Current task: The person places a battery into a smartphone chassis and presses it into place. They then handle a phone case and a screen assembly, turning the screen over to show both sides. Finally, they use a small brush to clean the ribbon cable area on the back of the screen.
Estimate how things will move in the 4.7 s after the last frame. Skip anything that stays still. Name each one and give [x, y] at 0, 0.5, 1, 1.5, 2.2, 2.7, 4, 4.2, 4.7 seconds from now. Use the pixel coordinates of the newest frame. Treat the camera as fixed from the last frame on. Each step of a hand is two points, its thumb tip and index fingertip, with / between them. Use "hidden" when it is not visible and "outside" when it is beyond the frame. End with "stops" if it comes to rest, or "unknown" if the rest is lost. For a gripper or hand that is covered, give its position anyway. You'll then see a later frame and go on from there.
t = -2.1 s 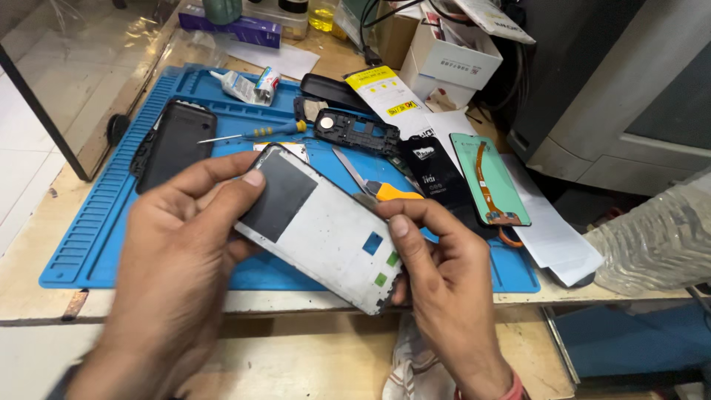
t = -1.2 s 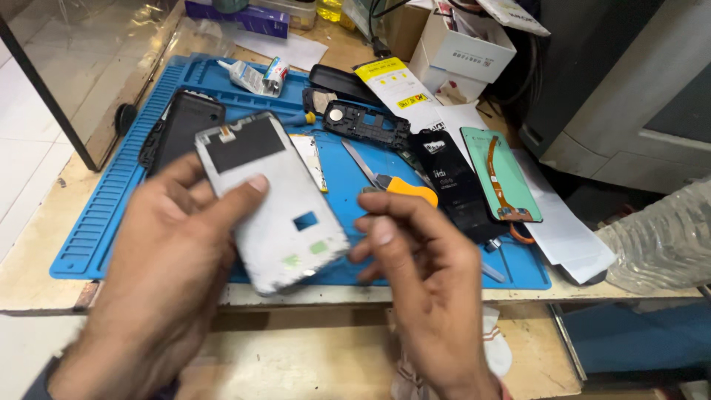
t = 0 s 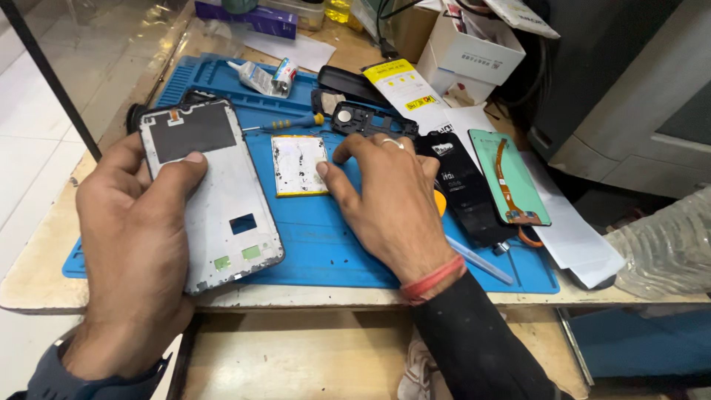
smartphone chassis: [211, 194] [214, 196] [217, 195] [203, 184] [202, 177] [248, 199] [297, 197] [301, 197] [308, 199]
white battery with yellow edges: [300, 164] [300, 164] [297, 157] [314, 119] [384, 192] [409, 188] [318, 211] stops
left hand: [195, 157]/[194, 133] [196, 162]/[195, 139] [200, 163]/[195, 132] [193, 174]/[177, 115] [162, 115]/[251, 142] [189, 147]/[293, 131] [271, 168]/[297, 136] [263, 166]/[292, 144] [274, 172]/[298, 144]
right hand: [321, 170]/[343, 165] [284, 163]/[356, 138] [278, 170]/[337, 155] [306, 134]/[335, 129] [413, 180]/[365, 170] [454, 172]/[383, 154] [339, 220]/[345, 193] [342, 216]/[349, 195] [342, 207]/[348, 194]

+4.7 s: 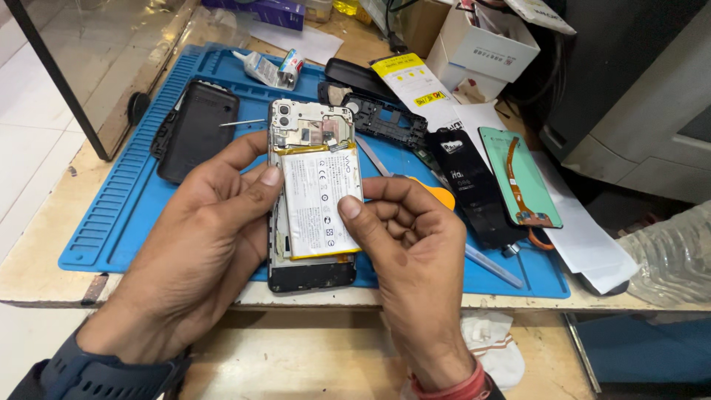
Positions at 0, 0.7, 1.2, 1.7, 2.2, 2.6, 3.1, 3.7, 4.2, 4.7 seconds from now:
smartphone chassis: [312, 194] [309, 191] [310, 192] [298, 194] [296, 194] [313, 195] [327, 226] [326, 230] [330, 235] [328, 237]
white battery with yellow edges: [322, 201] [318, 204] [312, 205] [300, 206] [298, 206] [311, 212] [315, 247] [312, 250] [317, 256] [315, 258]
left hand: [278, 166]/[303, 137] [273, 162]/[296, 136] [276, 166]/[297, 135] [284, 166]/[303, 138] [287, 177]/[307, 151] [305, 186]/[324, 147] [321, 219]/[347, 171] [321, 224]/[345, 171] [323, 230]/[346, 177] [322, 231]/[345, 179]
right hand: [347, 203]/[354, 190] [341, 213]/[353, 203] [333, 220]/[349, 207] [326, 226]/[344, 196] [318, 225]/[340, 196] [329, 220]/[352, 178] [380, 193]/[360, 188] [369, 199]/[349, 193] [369, 199]/[351, 186] [368, 202]/[351, 187]

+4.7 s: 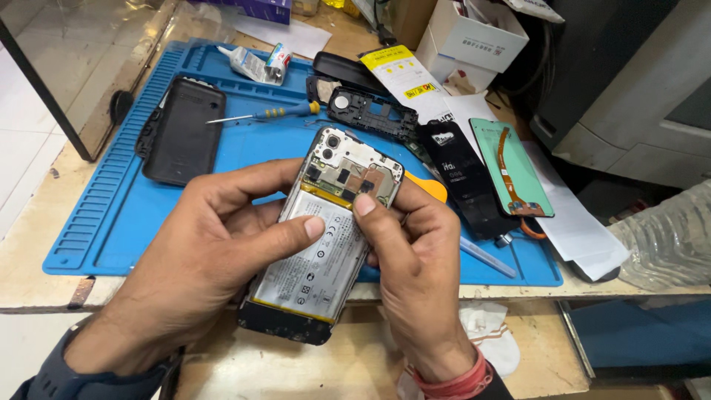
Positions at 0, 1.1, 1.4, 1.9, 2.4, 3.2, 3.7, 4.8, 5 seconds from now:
smartphone chassis: [321, 233] [313, 201] [318, 193] [316, 172] [310, 172] [297, 179] stops
white battery with yellow edges: [309, 254] [311, 221] [316, 210] [315, 182] [310, 180] [297, 185] stops
left hand: [314, 227]/[336, 174] [294, 193]/[312, 156] [292, 177]/[315, 160] [303, 185]/[317, 168] [281, 182]/[288, 157] [272, 182]/[275, 162] [269, 186]/[273, 167] stops
right hand: [361, 196]/[343, 182] [342, 210]/[330, 199] [350, 202]/[344, 209] [333, 211]/[327, 188] [333, 204]/[325, 176] [475, 99]/[506, 27] [430, 114]/[436, 104] [398, 116]/[422, 97] [398, 107]/[422, 101]

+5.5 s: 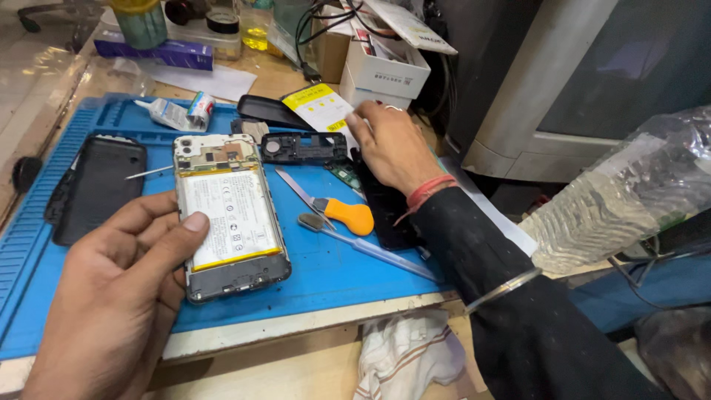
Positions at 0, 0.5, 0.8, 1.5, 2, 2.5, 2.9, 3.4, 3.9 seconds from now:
white and yellow KDM pouch: [325, 113] [325, 113] [325, 113] [325, 113] [325, 113] [328, 115] [331, 114] [348, 109] [358, 89]
left hand: [191, 219]/[197, 201] [181, 215]/[196, 197] [188, 215]/[204, 195] [195, 218]/[210, 198] stops
right hand: [349, 117]/[357, 120] [377, 134]/[363, 124] [361, 137]/[365, 143] [332, 132]/[353, 124] [346, 129]/[361, 105] [332, 136]/[364, 121] [334, 135]/[360, 115] [362, 113]/[378, 100] [372, 84]/[373, 84]

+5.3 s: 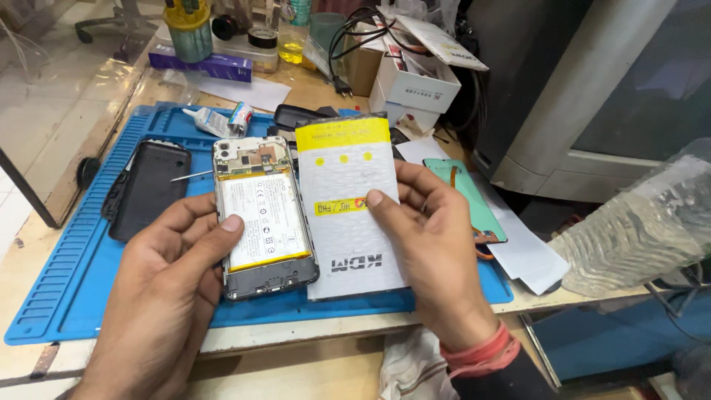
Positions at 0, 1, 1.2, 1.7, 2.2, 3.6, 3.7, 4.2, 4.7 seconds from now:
smartphone chassis: [263, 217] [243, 230] [235, 213] [229, 181] [240, 179] [327, 214] [327, 213] [328, 214] [362, 252]
white battery with yellow edges: [264, 220] [245, 235] [233, 204] hidden hidden [330, 220] [330, 219] [331, 218] [372, 265]
white and yellow KDM pouch: [353, 207] [307, 226] [298, 227] [298, 206] [306, 215] [186, 218] [183, 218] [171, 222] [178, 199]
left hand: [230, 219]/[241, 200] [223, 227]/[263, 229] [259, 226]/[265, 234] [256, 231]/[277, 234] [267, 237]/[282, 243] [200, 241]/[218, 195] [201, 246]/[224, 205] [128, 178]/[206, 169] [79, 143]/[206, 160]
right hand: [369, 191]/[371, 168] [333, 192]/[354, 179] [326, 195]/[345, 183] [332, 219]/[320, 209] [311, 246]/[307, 217] [347, 211]/[349, 191] [346, 211]/[347, 192] [350, 212]/[349, 192] [397, 243]/[359, 213]

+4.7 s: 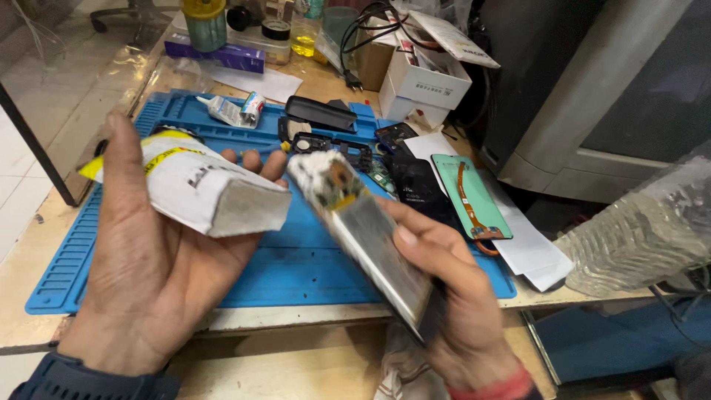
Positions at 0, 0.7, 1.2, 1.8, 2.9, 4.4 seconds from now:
smartphone chassis: [368, 242] [336, 288] [319, 286] [338, 315] hidden hidden
white battery with yellow edges: [378, 256] [354, 302] [332, 303] [340, 314] hidden hidden
white and yellow KDM pouch: [191, 183] [190, 193] [186, 181] [254, 217] [172, 238] [128, 208]
left hand: [100, 124]/[218, 147] [105, 128]/[221, 155] [119, 135]/[236, 143] [226, 181]/[309, 187] [189, 235]/[177, 245] [99, 200]/[85, 174]
right hand: [403, 234]/[366, 204] [379, 271]/[333, 243] [358, 276]/[331, 243] [372, 245]/[357, 244] [347, 285]/[350, 253] [348, 270]/[344, 259]

